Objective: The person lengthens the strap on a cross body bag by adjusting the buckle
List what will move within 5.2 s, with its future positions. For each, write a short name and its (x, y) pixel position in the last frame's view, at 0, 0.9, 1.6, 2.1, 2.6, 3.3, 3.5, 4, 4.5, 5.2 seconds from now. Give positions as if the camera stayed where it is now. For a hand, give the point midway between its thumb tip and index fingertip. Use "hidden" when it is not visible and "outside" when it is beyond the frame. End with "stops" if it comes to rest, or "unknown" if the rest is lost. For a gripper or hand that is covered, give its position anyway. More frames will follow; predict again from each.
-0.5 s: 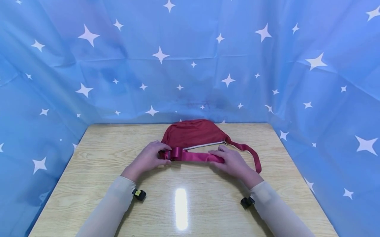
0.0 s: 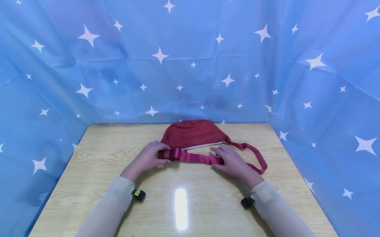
right hand: (215, 158) (194, 157) (210, 155) (195, 154) (194, 156) (204, 156) (205, 156) (194, 155) (178, 155) (179, 155)

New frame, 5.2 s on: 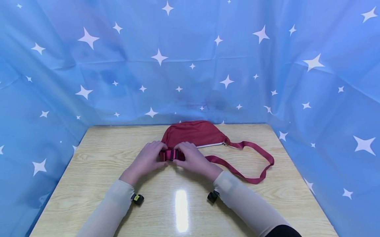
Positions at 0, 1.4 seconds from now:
left hand: (172, 157) (158, 154)
right hand: (178, 156) (196, 153)

